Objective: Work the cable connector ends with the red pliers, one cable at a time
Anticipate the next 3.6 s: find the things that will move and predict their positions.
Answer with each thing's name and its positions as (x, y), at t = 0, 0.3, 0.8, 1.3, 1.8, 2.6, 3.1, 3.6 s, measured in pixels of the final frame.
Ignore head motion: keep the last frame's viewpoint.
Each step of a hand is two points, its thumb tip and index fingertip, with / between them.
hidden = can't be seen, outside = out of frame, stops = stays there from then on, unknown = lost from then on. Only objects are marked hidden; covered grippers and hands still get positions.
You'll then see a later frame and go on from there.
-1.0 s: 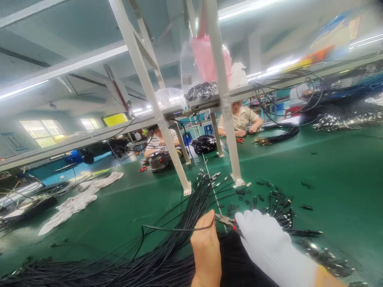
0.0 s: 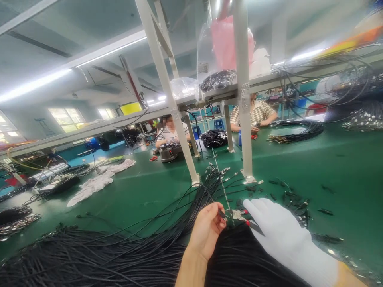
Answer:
red-handled pliers: (247, 219) (246, 221) (246, 219) (254, 227) (243, 223) (251, 210) (249, 213) (248, 215)
black cable with connector: (220, 213) (222, 214) (224, 212) (232, 219) (225, 212) (226, 205) (229, 209) (228, 209)
left hand: (222, 204)/(223, 208) (226, 205)/(226, 212) (226, 201)/(230, 210) (237, 223)/(232, 233) (232, 219)/(231, 229) (228, 208)/(231, 204) (234, 213)/(229, 221) (233, 214)/(225, 222)
right hand: (254, 218)/(245, 204) (253, 218)/(245, 204) (252, 219)/(246, 208) (260, 232)/(264, 237) (251, 217)/(242, 233) (257, 209)/(253, 196) (253, 214)/(249, 200) (257, 215)/(250, 203)

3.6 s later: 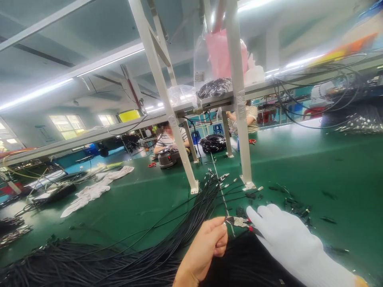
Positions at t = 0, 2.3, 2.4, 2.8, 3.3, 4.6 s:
red-handled pliers: (249, 225) (257, 219) stops
black cable with connector: (227, 220) (233, 226) stops
left hand: (232, 226)/(225, 234) (237, 237)/(248, 240) (237, 237)/(248, 241) (236, 236)/(247, 237) (238, 233)/(246, 231) (241, 231)/(238, 232)

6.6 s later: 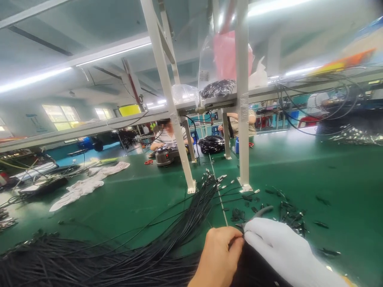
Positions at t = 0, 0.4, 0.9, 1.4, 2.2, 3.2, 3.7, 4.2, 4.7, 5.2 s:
black cable with connector: (241, 238) (244, 243) (247, 250) (249, 248) (252, 252) (254, 261) (250, 252) (254, 258) (251, 252) (242, 234)
left hand: (239, 239)/(250, 246) (242, 246)/(253, 263) (245, 257)/(256, 270) (244, 254)/(250, 261) (253, 250)/(259, 260) (255, 259)/(260, 270) (247, 262)/(254, 276) (251, 256)/(255, 268) (249, 244)/(254, 261) (244, 225)/(244, 237)
right hand: (249, 229)/(257, 245) (249, 233)/(262, 248) (251, 241)/(263, 254) (251, 239)/(265, 249) (251, 234)/(261, 248) (253, 242)/(265, 254) (252, 241)/(267, 254) (251, 241)/(263, 255) (249, 234)/(262, 253) (246, 221)/(247, 235)

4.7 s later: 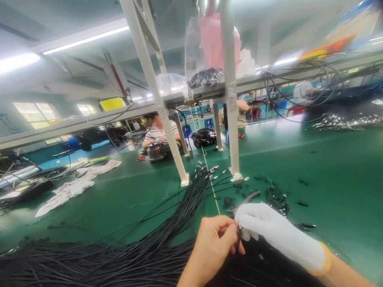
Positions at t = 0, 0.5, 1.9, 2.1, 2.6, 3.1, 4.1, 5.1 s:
black cable with connector: (238, 235) (230, 220) (234, 223) (234, 223) (234, 225) (234, 224) (234, 227) (236, 228)
left hand: (237, 228)/(240, 243) (232, 212)/(232, 223) (240, 215)/(234, 230) (241, 216)/(233, 230) (239, 217)/(234, 231) (233, 217)/(232, 234) (233, 224)/(235, 239) (239, 226)/(234, 231)
right hand: (236, 220)/(248, 234) (233, 208)/(235, 220) (233, 215)/(227, 219) (236, 218)/(227, 222) (236, 219)/(229, 224) (236, 217)/(238, 230) (237, 218)/(240, 240) (239, 226)/(243, 247)

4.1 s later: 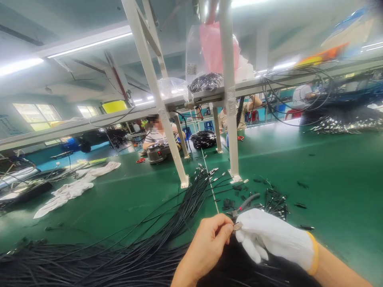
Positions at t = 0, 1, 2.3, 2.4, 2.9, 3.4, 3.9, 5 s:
black cable with connector: (233, 228) (236, 230) (231, 213) (231, 212) (231, 212) (230, 211) (232, 212) (230, 218)
left hand: (232, 225)/(235, 240) (239, 227)/(234, 232) (231, 212)/(233, 216) (231, 212)/(231, 215) (232, 210)/(231, 220) (230, 210)/(232, 217) (227, 220)/(232, 212) (223, 220)/(229, 225)
right hand: (236, 219)/(240, 242) (238, 227)/(243, 248) (235, 212)/(234, 226) (234, 211)/(232, 225) (234, 212)/(232, 226) (233, 212)/(231, 223) (234, 209)/(234, 223) (232, 219)/(234, 229)

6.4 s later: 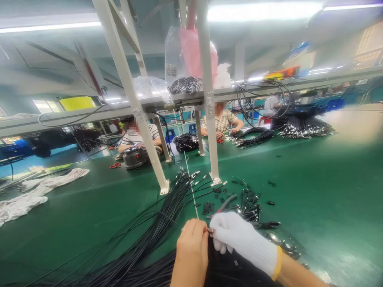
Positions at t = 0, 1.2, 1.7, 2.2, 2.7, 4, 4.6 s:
black cable with connector: (209, 231) (207, 218) (203, 231) (203, 230) (202, 219) (207, 230) (202, 228)
left hand: (201, 229)/(208, 237) (211, 232)/(207, 221) (193, 223)/(203, 235) (195, 218)/(202, 237) (194, 213)/(196, 219) (212, 227)/(212, 236) (207, 226)/(211, 228)
right hand: (211, 233)/(214, 238) (210, 218)/(214, 231) (211, 230)/(213, 242) (209, 230)/(210, 243) (215, 221)/(211, 231) (213, 225)/(219, 251) (206, 225)/(203, 234)

